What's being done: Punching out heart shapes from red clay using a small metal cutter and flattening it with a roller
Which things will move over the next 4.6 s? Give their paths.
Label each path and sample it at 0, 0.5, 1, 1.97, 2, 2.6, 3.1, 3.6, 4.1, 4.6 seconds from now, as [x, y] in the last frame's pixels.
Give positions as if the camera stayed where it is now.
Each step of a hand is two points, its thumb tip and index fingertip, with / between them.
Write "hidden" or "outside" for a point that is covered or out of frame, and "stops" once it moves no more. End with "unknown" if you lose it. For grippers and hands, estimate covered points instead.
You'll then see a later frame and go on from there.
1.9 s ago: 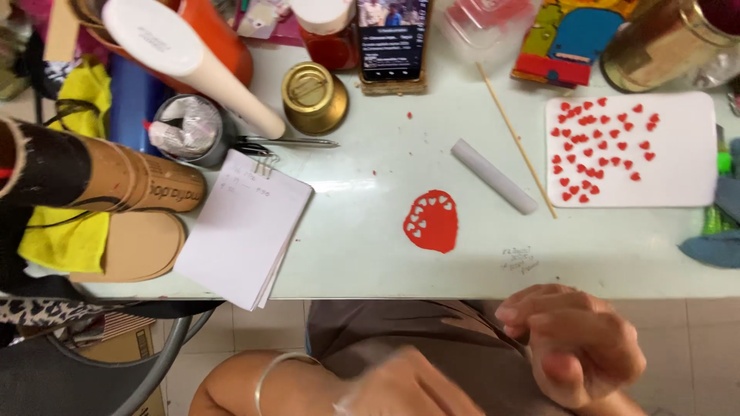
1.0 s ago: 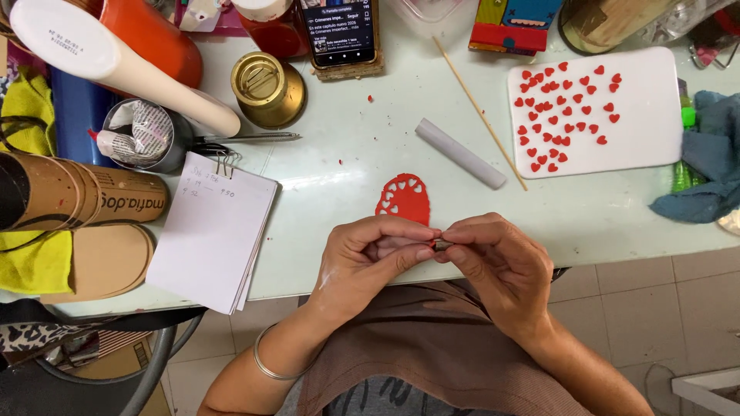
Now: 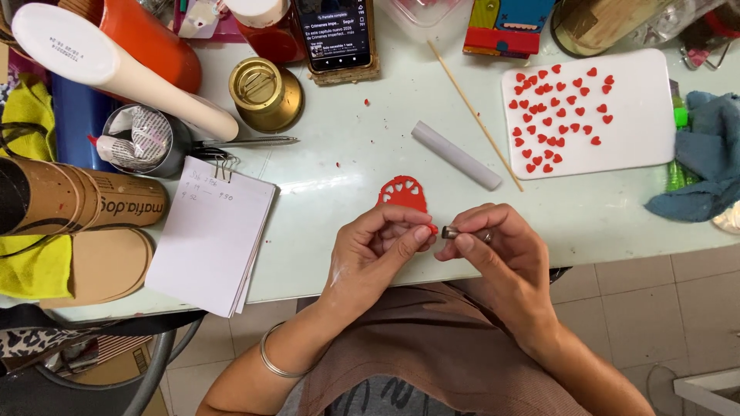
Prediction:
small metal heart cutter: [456, 233] hidden hidden hidden hidden hidden hidden hidden hidden [421, 258]
small red clay heart: [432, 230] [449, 228] [448, 221] [451, 228] [451, 225] [575, 164] [566, 154] [552, 155] stops
left hand: [425, 233]/[427, 217] [431, 237]/[437, 226] [414, 242]/[426, 225] [419, 242]/[430, 228] [418, 241]/[429, 228] [399, 233]/[403, 225] [391, 233]/[394, 225] [365, 221]/[371, 212] [422, 288]/[426, 272] [417, 279]/[426, 264]
right hand: [462, 239]/[459, 233] [453, 229]/[448, 222] [461, 219]/[465, 218] [462, 228]/[463, 225] [464, 228]/[463, 224] [579, 163]/[582, 165] [573, 151]/[578, 156] [552, 202]/[532, 198] [453, 232]/[462, 217] [433, 279]/[436, 248]

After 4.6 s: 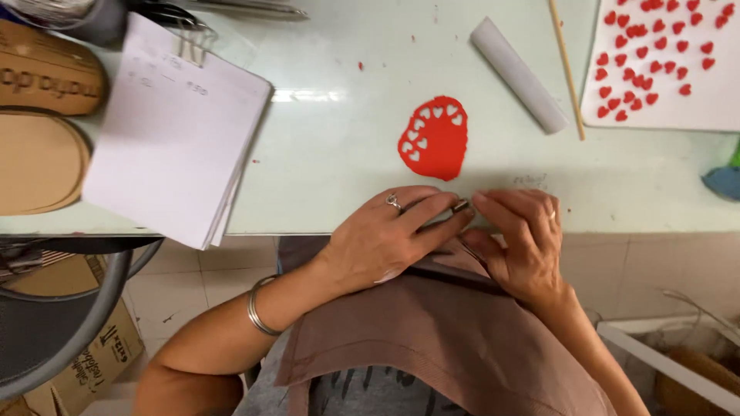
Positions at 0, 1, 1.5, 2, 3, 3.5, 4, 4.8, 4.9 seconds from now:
small metal heart cutter: [460, 207] [579, 137] [578, 131] [574, 127] [578, 131] [585, 135] [589, 130] [587, 123] [587, 124]
left hand: [452, 231]/[464, 214] [380, 138]/[348, 83] [372, 138]/[341, 80] [371, 141]/[341, 81] [378, 135]/[367, 78] stops
right hand: [464, 231]/[477, 196] [563, 130]/[586, 128] [563, 127]/[586, 125] [561, 122]/[587, 124] [571, 126]/[594, 126] [578, 129]/[599, 123] [599, 134]/[604, 132] [593, 128]/[601, 121] [592, 129]/[598, 123]

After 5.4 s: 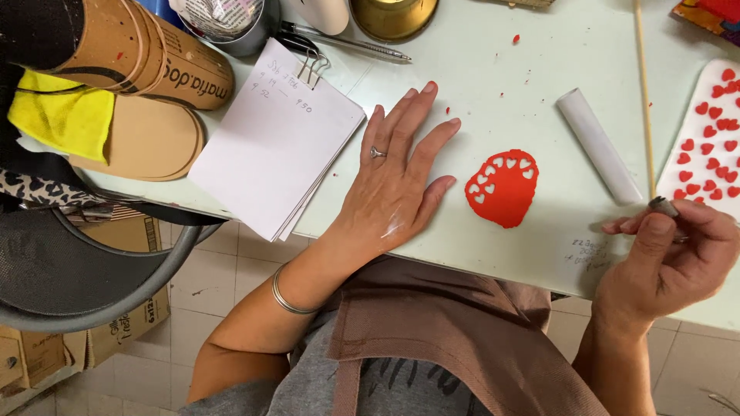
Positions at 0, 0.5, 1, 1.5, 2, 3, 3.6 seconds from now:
small metal heart cutter: [664, 208] [666, 211] [665, 210] [663, 211] [660, 207] [494, 181] [495, 181]
left hand: [450, 175]/[455, 126] [449, 175]/[454, 126] [451, 175]/[452, 126] [465, 182]/[457, 128] [465, 181]/[447, 141] [446, 182]/[444, 158] [445, 185]/[440, 160]
right hand: [668, 215]/[680, 214] [672, 217]/[682, 217] [668, 218]/[682, 217] [668, 217]/[678, 217] [662, 214]/[678, 213] [508, 181]/[503, 170] [528, 184]/[503, 175]

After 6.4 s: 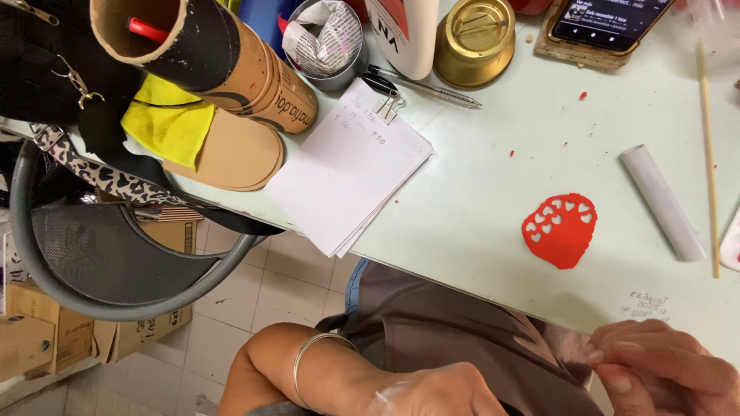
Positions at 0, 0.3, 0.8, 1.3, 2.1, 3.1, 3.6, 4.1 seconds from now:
small metal heart cutter: hidden hidden [581, 335] [620, 297] hidden [707, 260] [573, 232] [559, 233]
small red clay heart: hidden hidden hidden [566, 280] [737, 272] outside stops
left hand: outside outside [567, 345]/[576, 327] [562, 282]/[568, 265] [552, 276]/[551, 247] [539, 259]/[548, 232] [536, 259]/[544, 231] [535, 258]/[541, 232]
right hand: [608, 363]/[630, 349] [635, 383]/[625, 364] [583, 340]/[596, 331] [652, 294]/[638, 292] outside [705, 268]/[685, 232] [595, 240]/[577, 224] [592, 242]/[569, 231]

